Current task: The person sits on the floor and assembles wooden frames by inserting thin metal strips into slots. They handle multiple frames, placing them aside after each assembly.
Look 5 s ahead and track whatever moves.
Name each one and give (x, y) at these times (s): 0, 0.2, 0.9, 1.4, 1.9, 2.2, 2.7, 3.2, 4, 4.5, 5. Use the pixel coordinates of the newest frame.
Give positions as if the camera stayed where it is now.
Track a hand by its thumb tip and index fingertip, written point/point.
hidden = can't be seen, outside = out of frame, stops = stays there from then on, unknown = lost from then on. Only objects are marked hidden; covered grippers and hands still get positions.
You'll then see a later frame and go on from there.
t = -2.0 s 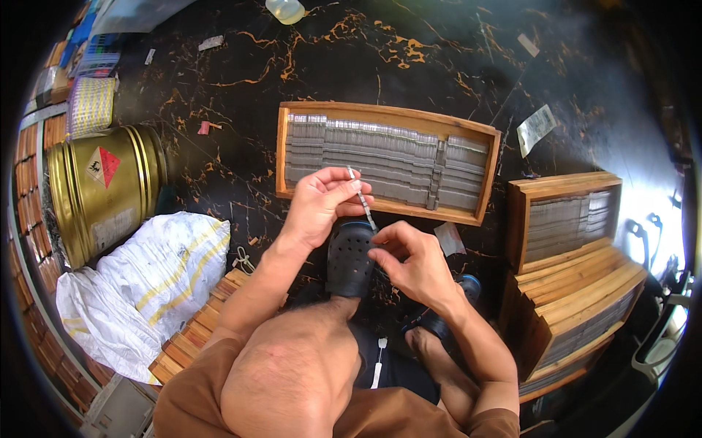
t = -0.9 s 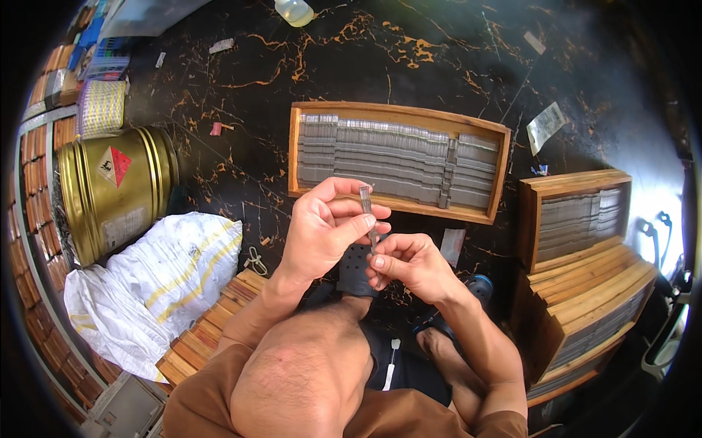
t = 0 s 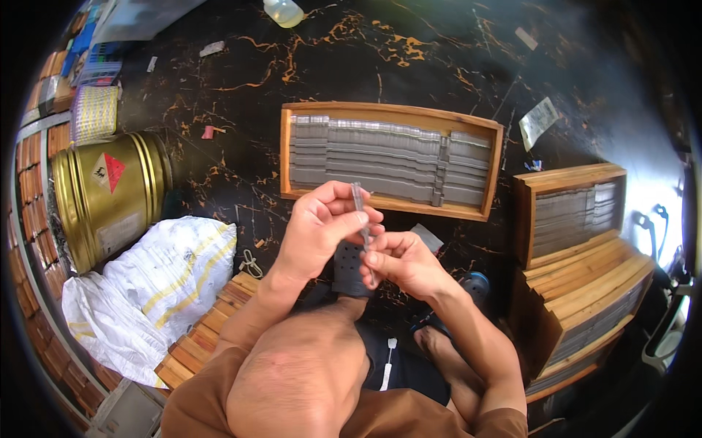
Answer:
reddish wooden tray of metal strips: (391, 159) (391, 159) (389, 158) (388, 161) (469, 178) (624, 374) (568, 392) (568, 373) (590, 363) stops
thin bunch of metal strips: (362, 217) (389, 187) hidden hidden hidden hidden hidden hidden hidden hidden hidden
left hand: (363, 213)/(366, 192) (372, 210)/(372, 196) (282, 145)/(272, 134) (279, 151)/(279, 147) (181, 142)/(196, 125) (566, 319)/(564, 262) (530, 414)/(526, 401) (527, 401)/(512, 400) (343, 78)/(344, 82) (382, 215)/(374, 171) (386, 207)/(386, 164)
right hand: (368, 254)/(363, 257) (391, 218)/(393, 216) (481, 180)/(497, 174) (485, 193)/(492, 193) (587, 256)/(595, 255) (646, 373)/(652, 362) (602, 389)/(611, 379) (603, 359)/(612, 349) (630, 276)/(637, 259) (415, 217)/(426, 177) (409, 205)/(418, 162)

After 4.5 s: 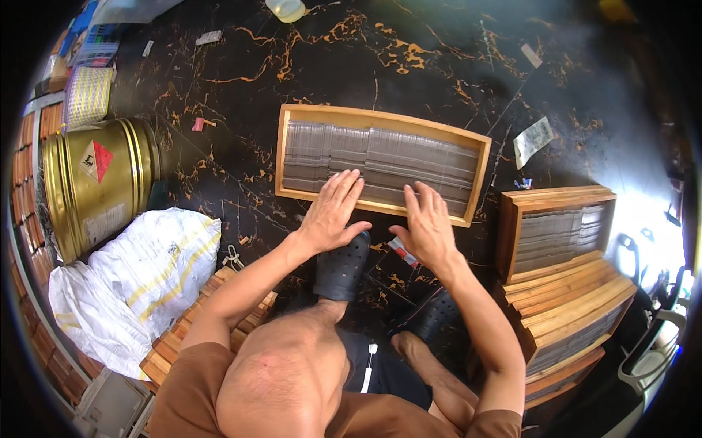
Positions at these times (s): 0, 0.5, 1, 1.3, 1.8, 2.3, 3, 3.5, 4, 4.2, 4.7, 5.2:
thick bunch of metal strips: hidden hidden hidden hidden hidden hidden (307, 156) (349, 208) (344, 228) (346, 228) (346, 233) (347, 237)
left hand: (367, 222)/(362, 178) (372, 213)/(375, 170) (322, 185)/(313, 185) (325, 189)/(309, 187) (326, 190)/(309, 188) (321, 179)/(307, 176) (309, 138)/(319, 134) (344, 180)/(362, 169) (348, 213)/(354, 198) (352, 219)/(355, 207) (341, 206)/(352, 198) (351, 214)/(354, 200)
right hand: (400, 226)/(413, 186) (395, 212)/(406, 171) (351, 160)/(347, 135) (326, 147)/(327, 127) (328, 145)/(328, 130) (326, 138)/(326, 134) (345, 190)/(356, 167) (359, 266)/(354, 251) (354, 281)/(350, 277) (352, 271)/(364, 266) stops

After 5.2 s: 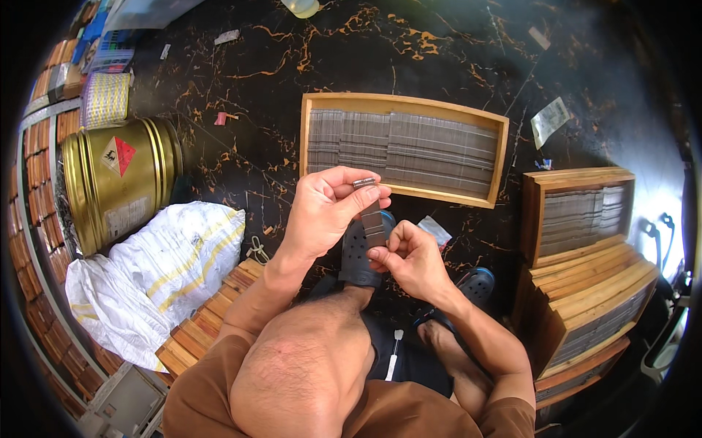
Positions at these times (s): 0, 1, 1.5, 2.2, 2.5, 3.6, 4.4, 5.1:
thick bunch of metal strips: (372, 215) (369, 221) (371, 222) (376, 212) (363, 213) (360, 198) (347, 142) hidden
left hand: (375, 188)/(378, 176) (387, 202)/(384, 186) (389, 205)/(388, 186) (391, 206)/(389, 190) (368, 204)/(371, 200) (365, 209)/(371, 208) (364, 208)/(354, 177) (307, 147)/(300, 144)
right hand: (374, 249)/(393, 250) (381, 270)/(389, 265) (390, 272)/(386, 267) (377, 257)/(385, 255) (376, 248)/(387, 249) (357, 180)/(356, 175) (347, 119)/(351, 114) (491, 170)/(502, 169)

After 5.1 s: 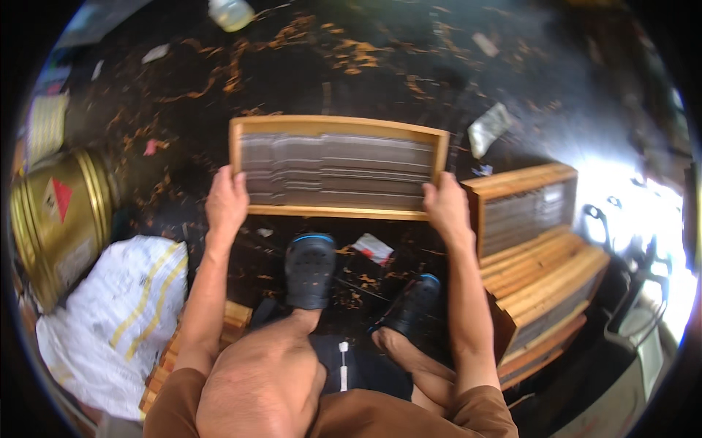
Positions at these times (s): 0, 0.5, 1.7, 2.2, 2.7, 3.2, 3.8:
light wooden tray of metal strips: (338, 168) (358, 145) (538, 372) (535, 354) (548, 365) stops
left hand: (241, 173)/(234, 169) (198, 169)/(193, 169) (492, 391)/(481, 388) (484, 402)/(468, 401) (545, 411)/(539, 396) (530, 433)/(525, 425) outside/(511, 437)
right hand: (431, 181)/(442, 179) (488, 193)/(499, 189) (570, 345)/(577, 337) (572, 332)/(577, 323) unknown

